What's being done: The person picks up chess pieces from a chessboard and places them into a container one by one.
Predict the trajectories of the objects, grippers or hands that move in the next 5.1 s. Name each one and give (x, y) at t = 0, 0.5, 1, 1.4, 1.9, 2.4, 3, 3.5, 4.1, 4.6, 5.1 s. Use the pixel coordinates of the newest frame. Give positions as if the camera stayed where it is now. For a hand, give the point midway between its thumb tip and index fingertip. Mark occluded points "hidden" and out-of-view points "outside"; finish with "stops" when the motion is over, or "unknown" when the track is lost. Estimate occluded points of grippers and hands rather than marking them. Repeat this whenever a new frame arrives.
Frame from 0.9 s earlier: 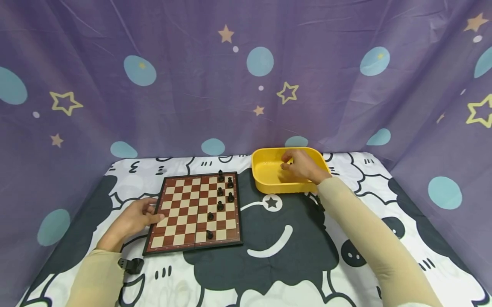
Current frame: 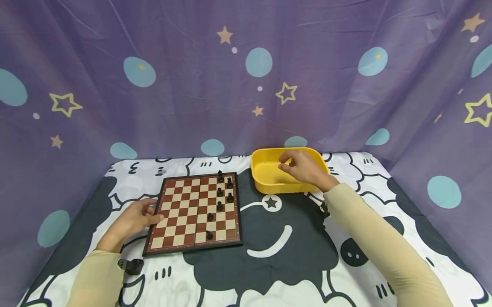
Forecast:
right hand: (273, 165) (266, 173) (258, 184) (249, 195) (240, 203) (229, 211) (216, 220) (207, 227) (202, 233) stops

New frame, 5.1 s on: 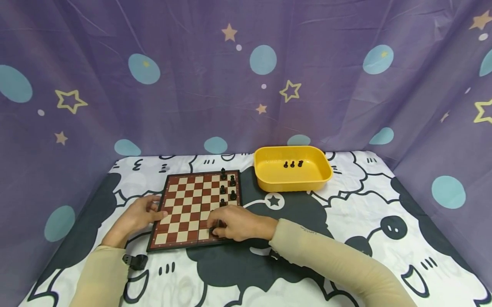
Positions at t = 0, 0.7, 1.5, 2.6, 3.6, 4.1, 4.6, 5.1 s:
black chess rook: (211, 231) (212, 231) (224, 221) (257, 202) (275, 167) stops
right hand: (205, 231) (206, 229) (218, 220) (250, 201) (269, 165) (270, 161) stops

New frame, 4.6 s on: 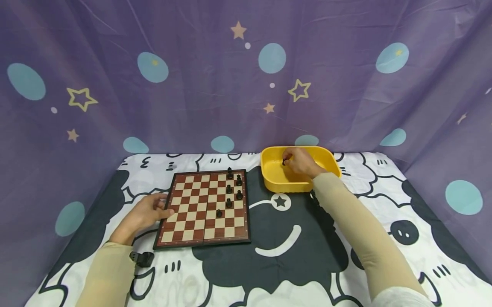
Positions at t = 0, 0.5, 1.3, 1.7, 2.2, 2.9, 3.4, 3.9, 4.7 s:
right hand: (279, 161) (280, 163) (280, 162) (279, 163) (276, 170) (267, 182) (246, 195) (228, 204) (213, 211)

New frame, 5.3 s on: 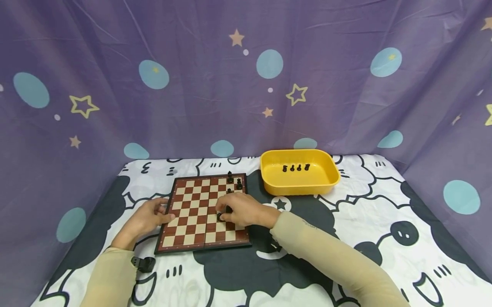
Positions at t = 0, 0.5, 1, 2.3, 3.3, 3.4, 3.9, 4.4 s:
black chess pawn: (219, 217) (219, 217) (219, 217) (249, 199) (270, 173) (272, 171) (275, 166) (277, 166)
right hand: (212, 215) (212, 217) (212, 216) (242, 197) (265, 171) (266, 169) (270, 164) (271, 164)

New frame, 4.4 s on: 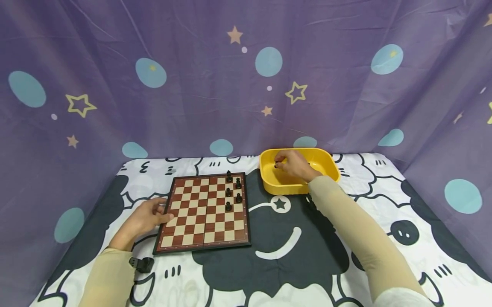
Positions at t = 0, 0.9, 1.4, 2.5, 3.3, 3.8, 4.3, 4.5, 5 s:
right hand: (270, 163) (269, 167) (267, 167) (266, 171) (256, 182) (242, 191) (233, 194) stops

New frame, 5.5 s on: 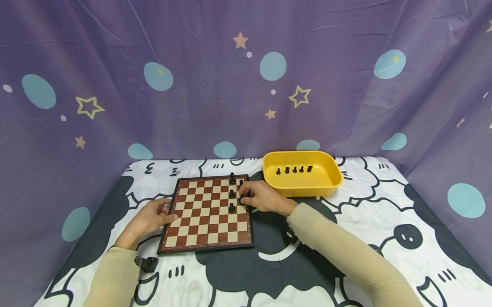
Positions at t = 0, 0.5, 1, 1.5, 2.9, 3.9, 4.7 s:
tall black chess piece: (241, 200) (242, 200) (247, 197) (259, 189) (276, 173) stops
right hand: (234, 198) (235, 198) (240, 195) (252, 189) (270, 171) stops

